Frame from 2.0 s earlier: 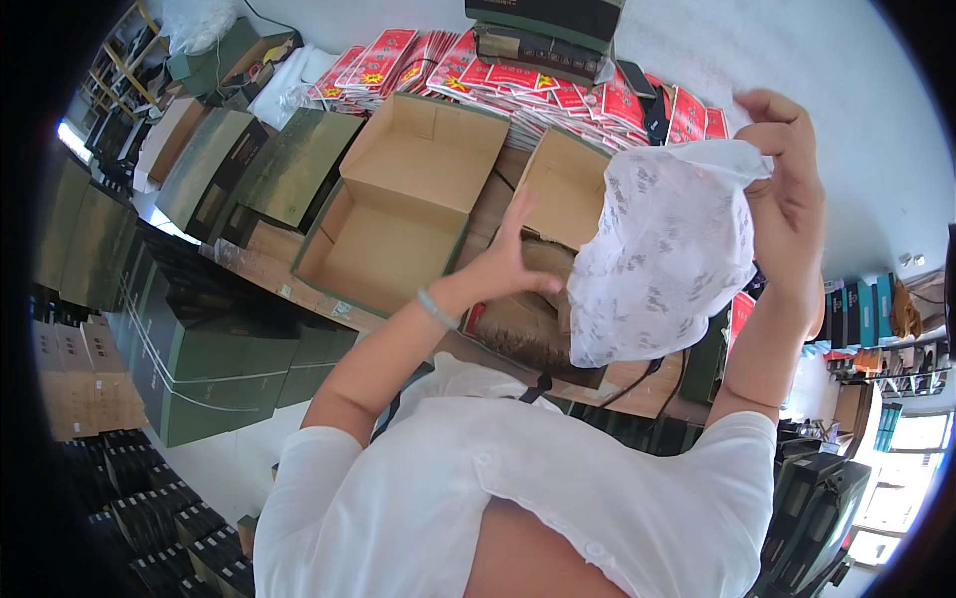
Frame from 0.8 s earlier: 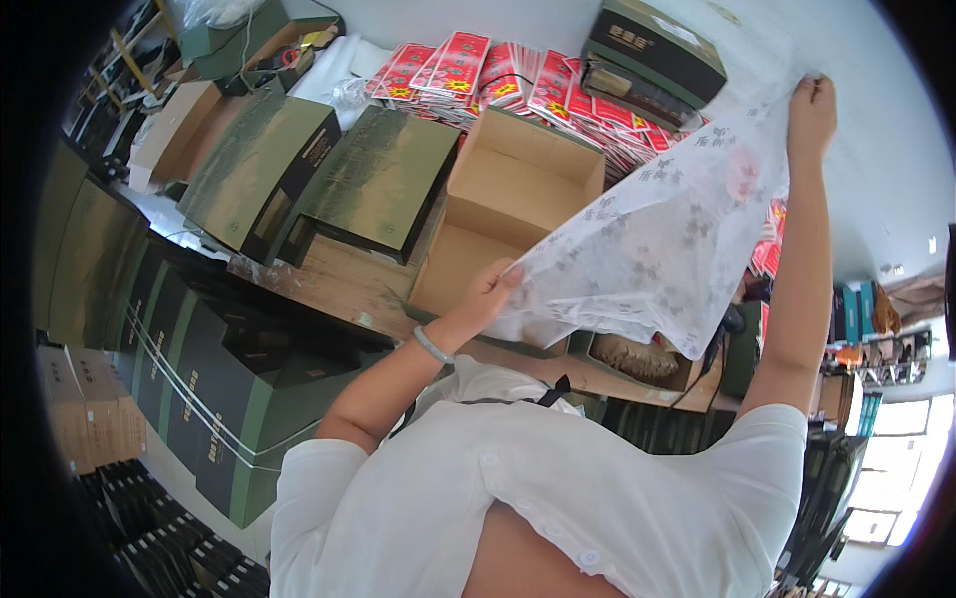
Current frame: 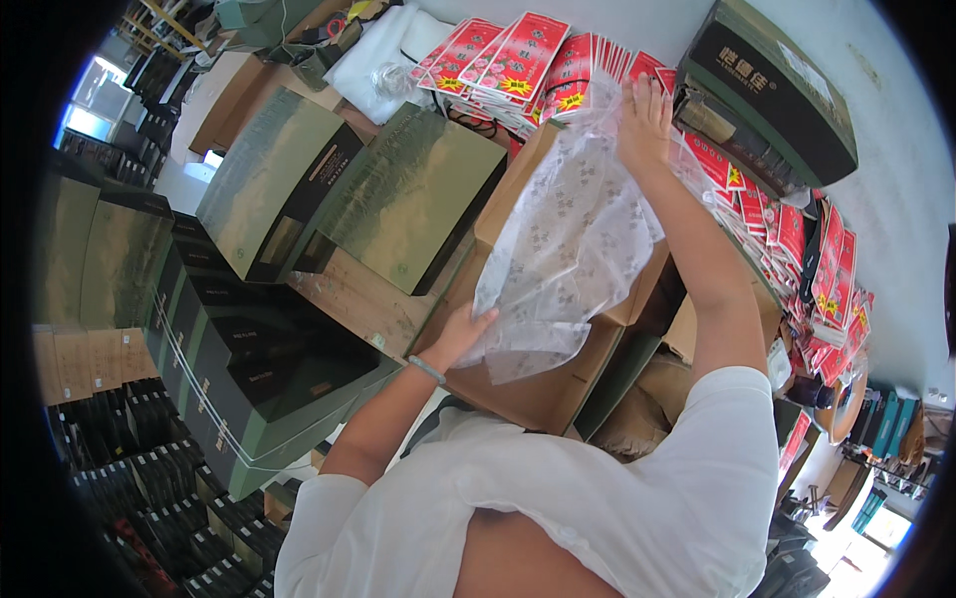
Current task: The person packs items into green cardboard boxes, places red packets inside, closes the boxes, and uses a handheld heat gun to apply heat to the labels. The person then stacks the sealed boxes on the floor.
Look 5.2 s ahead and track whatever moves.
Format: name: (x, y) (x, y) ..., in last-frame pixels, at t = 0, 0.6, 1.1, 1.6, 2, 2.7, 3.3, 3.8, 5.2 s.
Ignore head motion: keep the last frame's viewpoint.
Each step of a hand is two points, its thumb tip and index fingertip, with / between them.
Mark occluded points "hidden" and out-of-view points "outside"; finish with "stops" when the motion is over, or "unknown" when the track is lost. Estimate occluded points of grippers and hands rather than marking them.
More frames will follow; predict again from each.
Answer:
white patterned tissue paper: (568, 239) (568, 258) (562, 270) (549, 270) (550, 277) (558, 278) (548, 280) (548, 279) (557, 304)
left hand: (491, 310)/(488, 310) (476, 275)/(486, 287) (486, 275)/(483, 280) (452, 272)/(459, 278) (457, 318)/(455, 311) (461, 310)/(461, 299) (459, 341)/(474, 311) (456, 358)/(492, 314) (481, 367)/(483, 352)
right hand: (623, 120)/(630, 81) (596, 341)/(587, 340) (599, 343)/(594, 348) (603, 332)/(603, 340) (572, 370)/(609, 351) (565, 363)/(578, 322) (536, 376)/(543, 334) (515, 392)/(540, 341) (700, 425)/(722, 439)

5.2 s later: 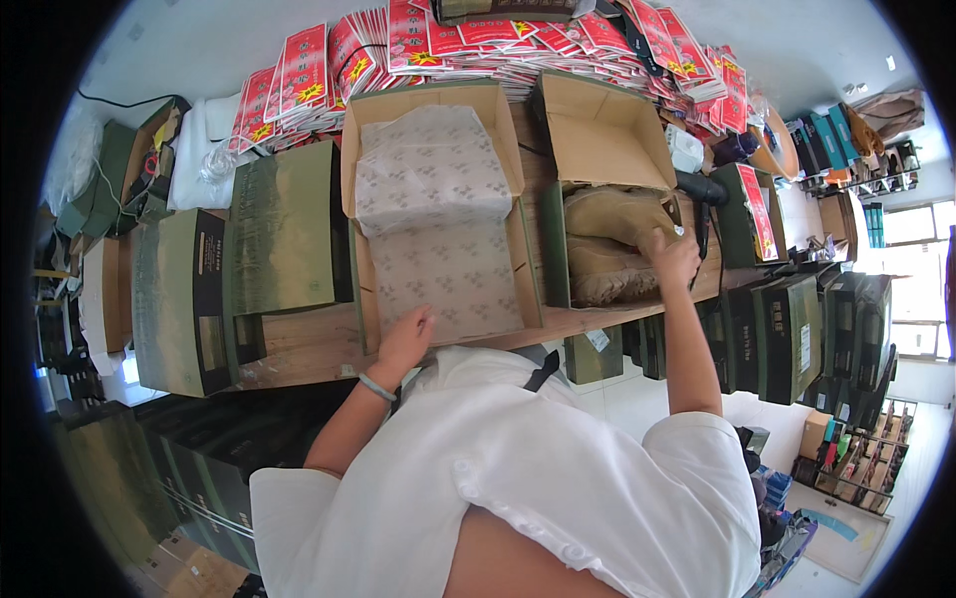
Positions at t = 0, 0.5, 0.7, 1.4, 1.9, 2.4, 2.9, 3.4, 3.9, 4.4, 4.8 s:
white patterned tissue paper: (438, 221) (438, 221) (438, 221) (438, 221) (438, 221) (438, 221) (438, 221) (438, 221) (438, 221) (438, 221) (424, 181)
tan suede boot: (621, 220) (601, 222) (610, 219) (676, 220) (590, 281) (595, 283) (541, 270) (480, 290) (499, 296) (453, 287) (451, 275)
small white sticker: (678, 230) (678, 230) (678, 230) (711, 248) (647, 258) (634, 254) (638, 174) (599, 134) (587, 127) stops
left hand: (436, 321)/(431, 310) (404, 319)/(399, 309) (400, 320)/(395, 311) (417, 295)/(405, 282) (490, 373)/(479, 285) (498, 365)/(478, 287) (477, 353)/(464, 306) (447, 401)/(434, 348) (421, 348)/(424, 312) (337, 274)/(363, 256) (456, 329)/(454, 309)
right hand: (658, 233)/(687, 232) (646, 226)/(639, 238) (654, 222)/(643, 230) (707, 252)/(704, 231) (643, 293)/(627, 254) (660, 253)/(666, 247) (661, 175)/(659, 166) (617, 140)/(604, 130) (529, 212)/(512, 195) (514, 263)/(499, 267) (506, 267)/(495, 268)

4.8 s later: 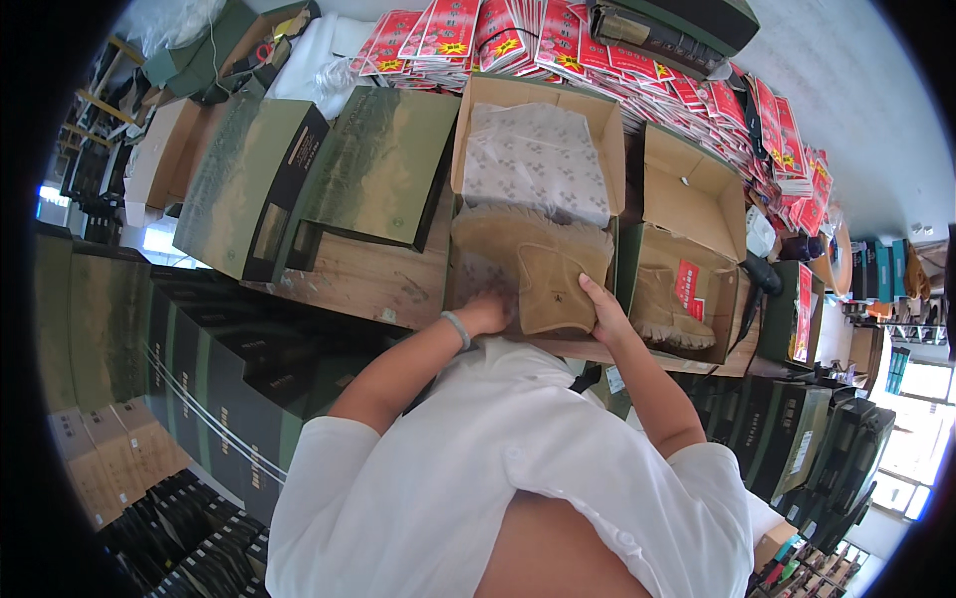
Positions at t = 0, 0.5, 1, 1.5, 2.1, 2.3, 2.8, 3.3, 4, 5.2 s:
tan suede boot: (541, 262) (538, 253) (537, 255) (562, 257) stops
tan suede boot: (663, 311) (663, 311) (663, 311) (649, 311) (703, 276) (626, 293) (568, 306) (528, 297) (507, 288) (502, 299)
left hand: (508, 318)/(512, 299) (505, 330)/(508, 321) (494, 320)/(498, 313) (509, 316)/(514, 305) (520, 298)/(518, 272) (523, 236)/(518, 217) (479, 270)/(468, 263) (459, 263)/(465, 248) (456, 277)/(451, 283) (494, 289)/(492, 256)
right hand: (583, 276)/(569, 275) (570, 265)/(563, 260) (556, 269)/(577, 264) (664, 352)/(685, 304) (692, 337)/(725, 297) (658, 350)/(682, 292) (621, 350)/(623, 286) (582, 342)/(582, 281) (542, 333)/(552, 276) (573, 309)/(576, 289)

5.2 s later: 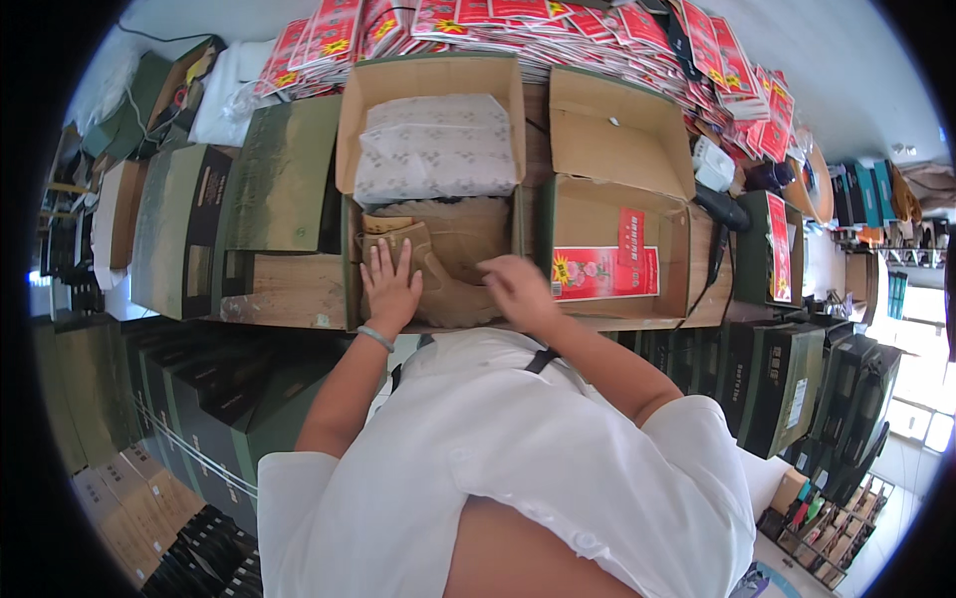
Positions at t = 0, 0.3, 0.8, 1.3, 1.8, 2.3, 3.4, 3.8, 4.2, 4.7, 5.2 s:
tan suede boot: (429, 281) (447, 301) stops
red flower-print packet: (605, 271) (601, 277) (637, 227) (601, 231) (538, 240) (517, 181) (437, 241) stops
small white printed packet: hidden hidden hidden (604, 299) (604, 299) (604, 299) (583, 294) (588, 253) (532, 250) hidden hidden
left hand: (417, 273)/(407, 240) (409, 274)/(400, 239) (436, 261)/(421, 237) (583, 302)/(575, 256) (514, 289)/(513, 257) (447, 310)/(440, 284) (449, 272)/(439, 239) (448, 271)/(440, 238) (448, 267)/(439, 236) (449, 270)/(439, 237) (451, 282)/(439, 248)
right hand: (491, 282)/(493, 260) (599, 280)/(598, 252) (647, 238)/(648, 235) (607, 206)/(584, 203) (562, 215)/(538, 211) (534, 179)/(525, 177) (591, 296)/(598, 269) (591, 246)/(596, 247) (527, 268)/(540, 260) (513, 265)/(526, 228) (490, 150)/(509, 129)

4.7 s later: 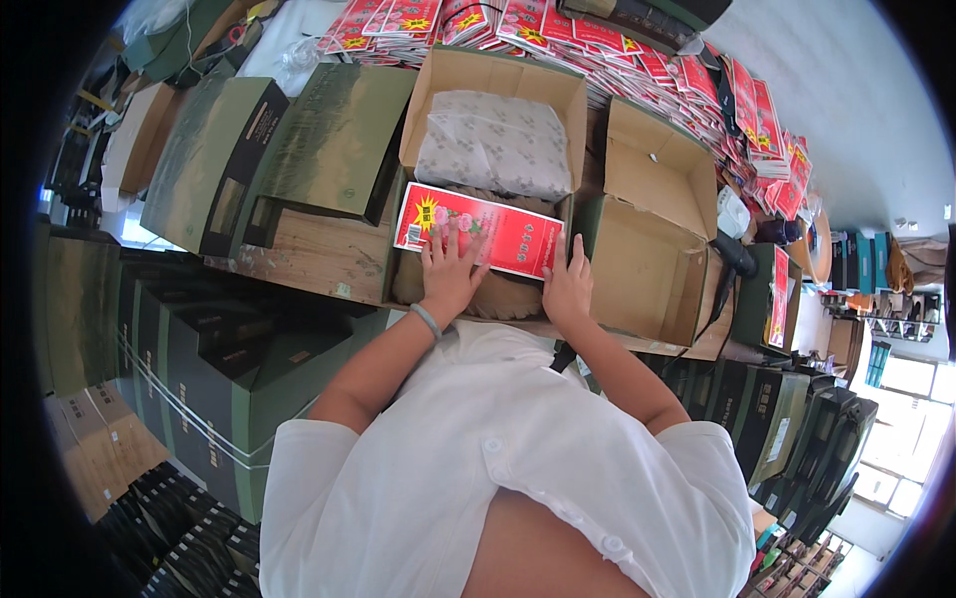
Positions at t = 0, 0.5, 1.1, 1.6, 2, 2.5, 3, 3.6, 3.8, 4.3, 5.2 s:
white patterned tissue paper: (494, 145) (483, 143) (492, 203) (487, 262) (477, 258) (478, 258) (478, 254) (478, 256) (478, 256) (477, 254) hidden
green shoebox: (488, 187) (488, 187) (488, 187) (488, 187) (488, 187) (488, 187) (488, 187) (488, 187) (488, 187) (484, 191) (478, 231)
red flower-print packet: (480, 232) (476, 236) (456, 234) (479, 236) (479, 236) (479, 236) (479, 236) (479, 236) (479, 236) (479, 236) hidden
left hand: (485, 264)/(482, 231) (487, 276)/(480, 241) (407, 206)/(425, 208) (400, 205)/(394, 210) (408, 285)/(386, 247) (440, 330)/(433, 314) (446, 324)/(425, 311) (434, 329)/(411, 313) (427, 329)/(402, 312) (415, 316)/(393, 307) (344, 246)/(368, 257)
right hand: (546, 270)/(565, 236) (537, 159)/(557, 143) (532, 282)/(522, 266) (554, 335)/(541, 327) (528, 340)/(521, 332) (499, 346)/(503, 322) (492, 350)/(504, 323) (494, 346)/(508, 323) (497, 349)/(509, 322) (531, 318)/(542, 308) (590, 212)/(590, 196)

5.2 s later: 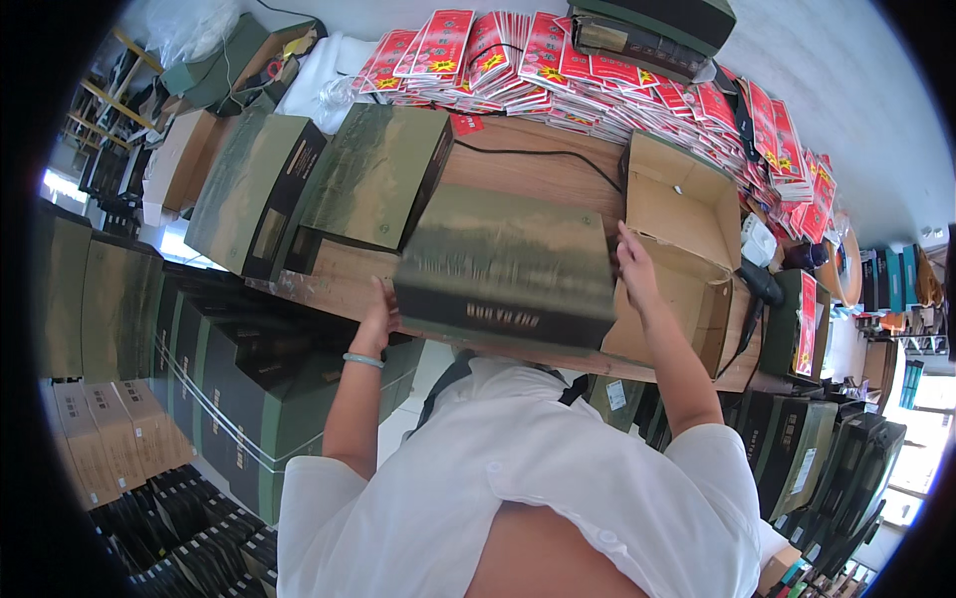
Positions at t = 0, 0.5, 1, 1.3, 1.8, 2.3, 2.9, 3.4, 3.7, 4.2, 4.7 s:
green shoebox: (506, 266) (510, 258) (502, 207) (436, 175) (470, 183) stops
green shoebox with white labels: (677, 251) (677, 251) (677, 251) (677, 251) (666, 257) (642, 246) (626, 275) (581, 214) (574, 219) (600, 234) (622, 241)
black heat gun: (759, 286) (759, 286) (759, 286) (759, 286) (759, 286) (759, 286) (759, 286) (759, 286) (749, 282) (751, 279) (799, 270)
left hand: (379, 275)/(403, 287) (438, 273)/(430, 270) (408, 254)/(433, 258) (433, 286)/(445, 292) (581, 343)/(564, 313) (534, 316)/(524, 303) (566, 291)/(548, 259) (555, 193)/(518, 172) (583, 240)/(553, 175) (605, 263)/(594, 179) (621, 272)/(616, 188)
right hand: (615, 247)/(615, 231) (574, 299)/(596, 287) (524, 287)/(548, 244) (403, 290)/(401, 249) (717, 241)/(736, 239) (710, 260)/(709, 252) (684, 324)/(678, 322) (704, 298)/(712, 288) (734, 319)/(757, 324) (738, 298)/(731, 303) (796, 316)/(786, 308)

